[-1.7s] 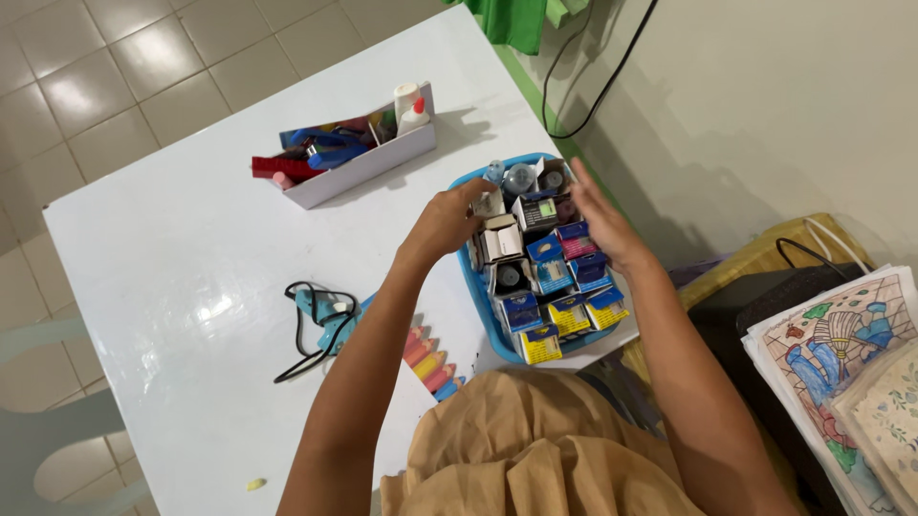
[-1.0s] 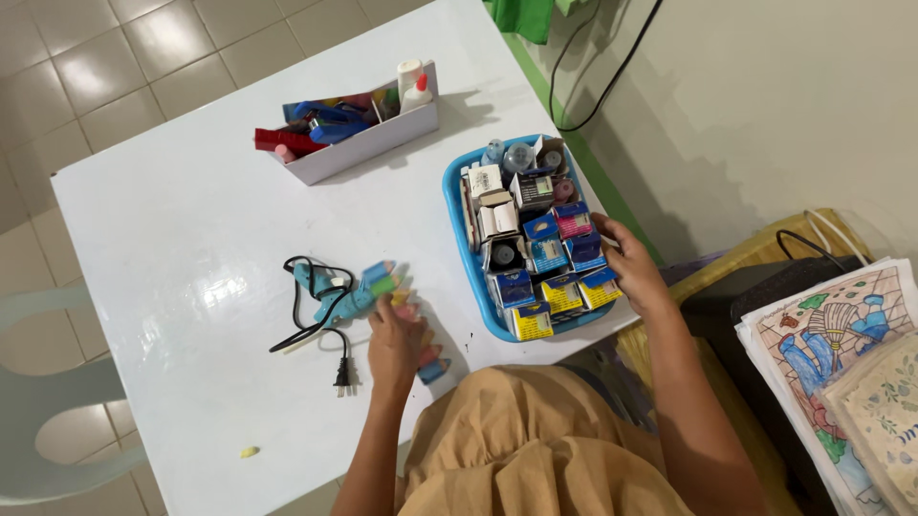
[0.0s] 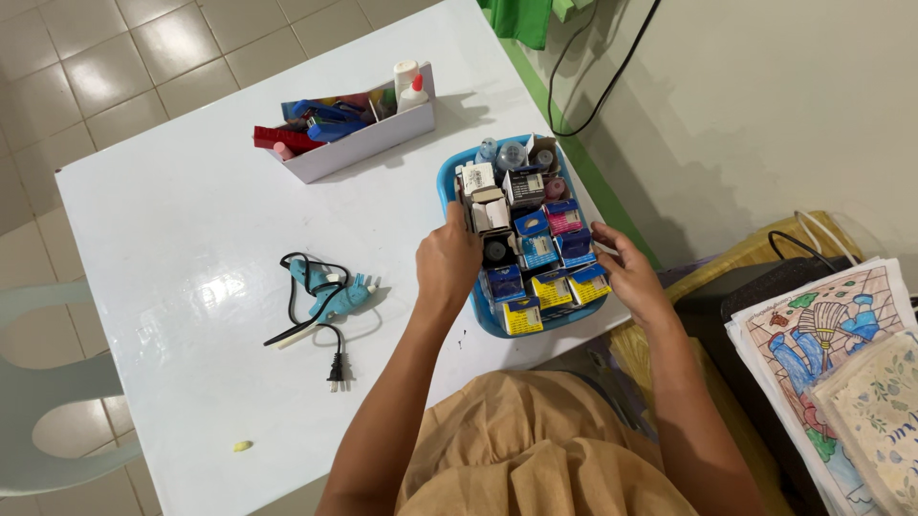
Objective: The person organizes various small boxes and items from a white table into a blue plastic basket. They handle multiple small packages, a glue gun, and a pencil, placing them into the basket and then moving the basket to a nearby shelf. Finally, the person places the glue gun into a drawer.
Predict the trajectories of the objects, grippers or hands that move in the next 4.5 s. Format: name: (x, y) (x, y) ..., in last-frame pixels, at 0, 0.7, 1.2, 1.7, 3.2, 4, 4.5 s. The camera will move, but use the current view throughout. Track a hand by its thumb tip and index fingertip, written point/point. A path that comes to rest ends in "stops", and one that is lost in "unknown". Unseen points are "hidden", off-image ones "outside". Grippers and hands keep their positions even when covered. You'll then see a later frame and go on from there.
colorful crayon-pattern card: (337, 103) (337, 103) (337, 103) (354, 124) (447, 263) (443, 251) (452, 242)
left hand: (465, 233)/(458, 225) (468, 235)/(461, 227) (375, 172)/(368, 158) (338, 127)/(342, 132) (438, 289)/(434, 274) (448, 268)/(440, 247) (459, 252)/(449, 238)
right hand: (596, 252)/(591, 226) (598, 253)/(594, 226) (608, 245)/(608, 219) (599, 221)/(603, 194) (527, 279)/(525, 248) (524, 292)/(523, 258) (523, 295)/(521, 260)

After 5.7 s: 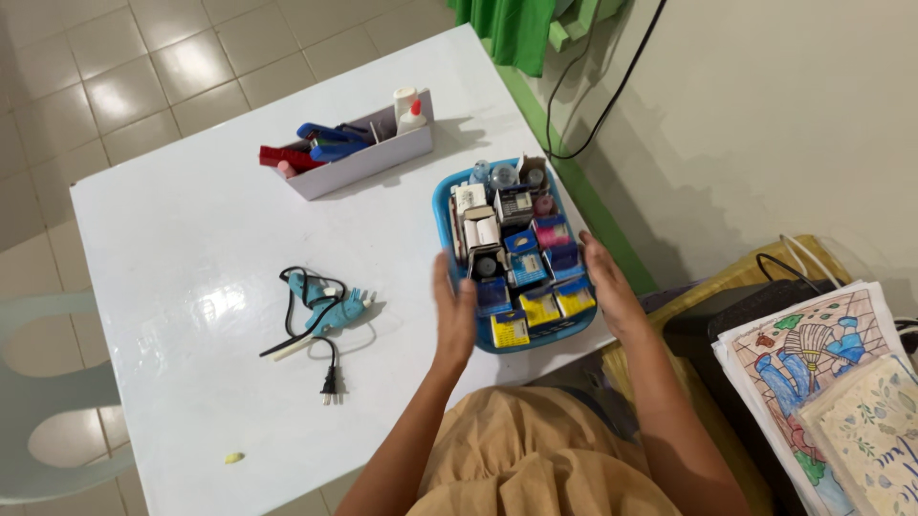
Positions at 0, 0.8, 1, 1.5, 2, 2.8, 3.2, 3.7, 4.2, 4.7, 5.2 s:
blue plastic basket of ink boxes: (514, 254) (599, 296) (680, 355) outside outside outside outside outside outside outside outside
left hand: (468, 280)/(441, 252) (510, 292)/(505, 284) (579, 323)/(573, 311) (708, 459)/(707, 431) outside outside outside outside outside outside outside
right hand: (589, 250)/(583, 236) (659, 338)/(663, 315) (726, 414)/(742, 391) outside outside outside outside outside outside outside outside

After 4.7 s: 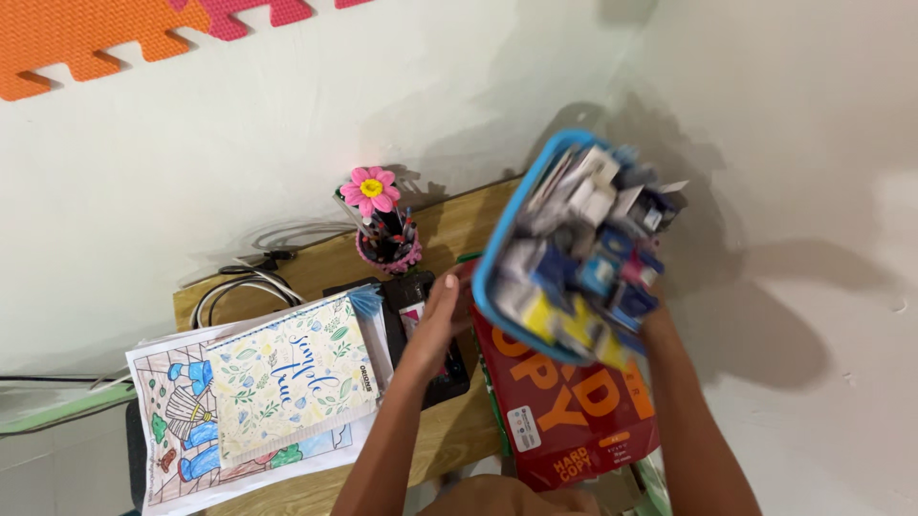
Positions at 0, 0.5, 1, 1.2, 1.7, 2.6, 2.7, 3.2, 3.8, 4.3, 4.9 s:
blue plastic basket of ink boxes: (574, 251) (525, 176) (508, 188) (507, 192) (507, 197) (505, 183) (505, 179) (508, 198) stops
left hand: (451, 277)/(463, 267) (465, 234)/(449, 217) (441, 230)/(424, 212) (438, 233)/(418, 216) (438, 236)/(419, 227) (436, 227)/(421, 207) (436, 228)/(418, 204) (441, 241)/(423, 219) (442, 244)/(420, 226) (440, 246)/(425, 228) (473, 295)/(449, 289)
right hand: (616, 275)/(615, 254) (546, 223)/(566, 219) (577, 236)/(579, 223) (584, 221)/(575, 216) (574, 232)/(566, 223) (590, 186)/(589, 175) (593, 187)/(589, 174) (593, 204)/(591, 194) (591, 204)/(590, 189) (587, 201)/(588, 188) (599, 233)/(598, 238)

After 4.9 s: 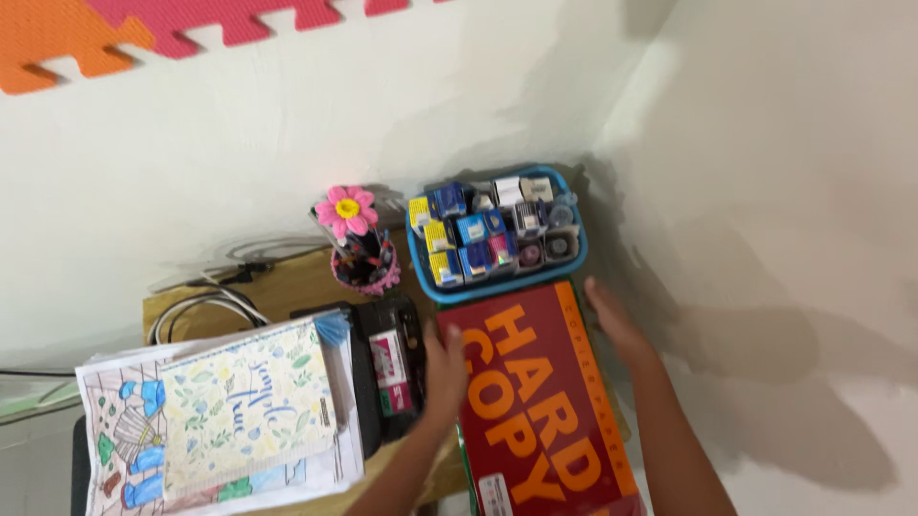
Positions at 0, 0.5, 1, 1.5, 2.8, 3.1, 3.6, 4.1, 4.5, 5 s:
left hand: (453, 331)/(429, 321) (466, 378)/(452, 368) (466, 376)/(453, 370) (476, 380)/(454, 366) outside outside outside outside outside outside
right hand: (588, 278)/(588, 280) (566, 363)/(576, 352) (576, 362)/(580, 361) (601, 359)/(595, 362) outside outside outside outside outside outside

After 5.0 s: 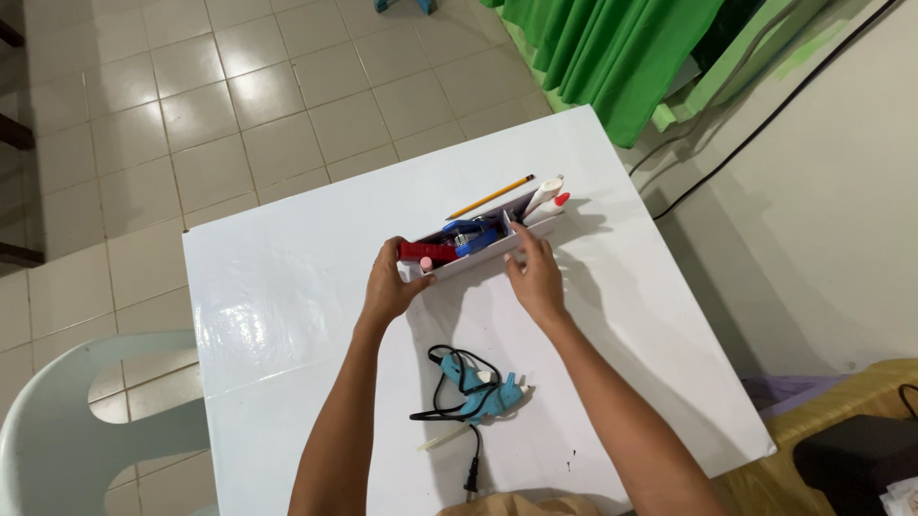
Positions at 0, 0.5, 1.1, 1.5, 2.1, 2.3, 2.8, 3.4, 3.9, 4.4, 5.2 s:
lavender desk organizer with stationery: (480, 241) (464, 274) (457, 262) stops
yellow pencil: (491, 196) (491, 196) (491, 174) (503, 155) outside outside outside outside outside hidden hidden
left hand: (432, 280)/(403, 241) (409, 308)/(383, 265) (450, 205)/(447, 202) (451, 203)/(448, 203) (552, 486)/(564, 502) outside outside outside outside outside (557, 473)/(540, 393)
right hand: (506, 260)/(517, 226) (498, 275)/(498, 269) (535, 301)/(536, 278) (550, 304)/(551, 286) (579, 466)/(570, 431) outside outside outside outside outside outside/(650, 500)

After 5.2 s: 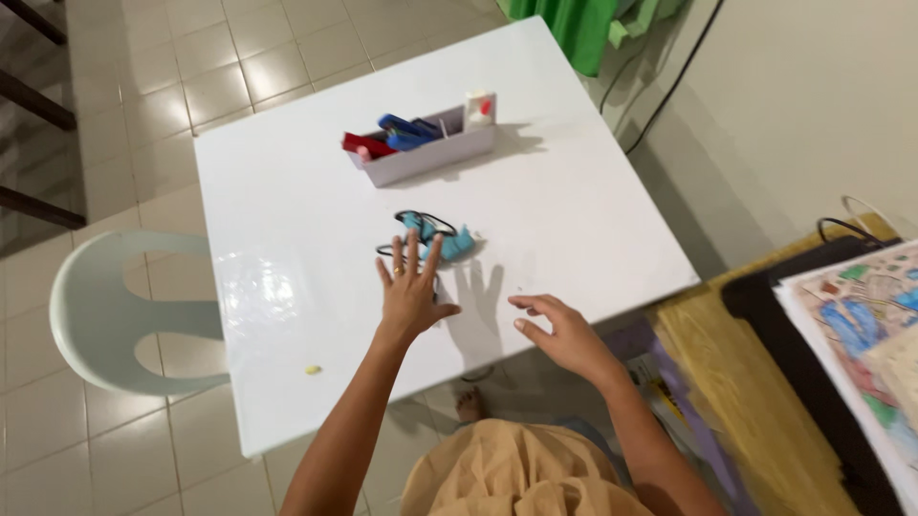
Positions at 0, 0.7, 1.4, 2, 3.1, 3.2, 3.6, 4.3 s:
blue glue gun with black cord: (440, 241) (435, 229) (426, 232) (426, 232) (444, 238) (447, 243) (441, 255) (400, 303)
lavender desk organizer with stationery: (423, 145) (423, 145) (405, 153) (409, 163) (399, 112) stops
left hand: (456, 312)/(435, 237) (452, 258)/(419, 220) (395, 152)/(394, 125) (399, 157)/(397, 140) (440, 283)/(435, 227) (434, 275)/(431, 238) (418, 276)/(416, 264) (406, 333)/(385, 312)
right hand: (515, 323)/(510, 301) (479, 314)/(478, 297) (482, 301)/(480, 291) (478, 286)/(480, 261) (496, 288)/(495, 256) (497, 296)/(497, 272) (501, 367)/(494, 356) (497, 403)/(476, 370)

